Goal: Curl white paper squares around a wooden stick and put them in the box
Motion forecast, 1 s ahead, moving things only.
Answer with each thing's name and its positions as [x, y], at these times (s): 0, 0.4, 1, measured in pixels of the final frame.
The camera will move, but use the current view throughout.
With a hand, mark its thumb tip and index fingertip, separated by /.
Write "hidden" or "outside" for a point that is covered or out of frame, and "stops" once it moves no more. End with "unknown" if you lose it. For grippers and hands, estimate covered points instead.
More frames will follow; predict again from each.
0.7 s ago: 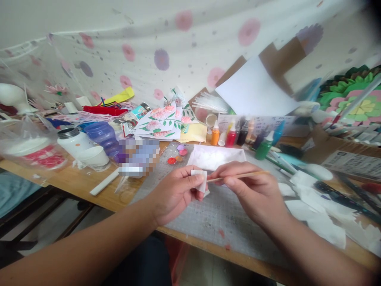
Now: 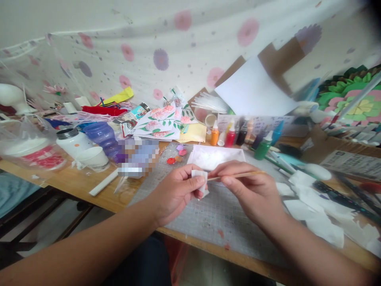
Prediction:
left hand: [207, 178]/[204, 185] [209, 180]/[208, 174] [200, 171]/[195, 178]

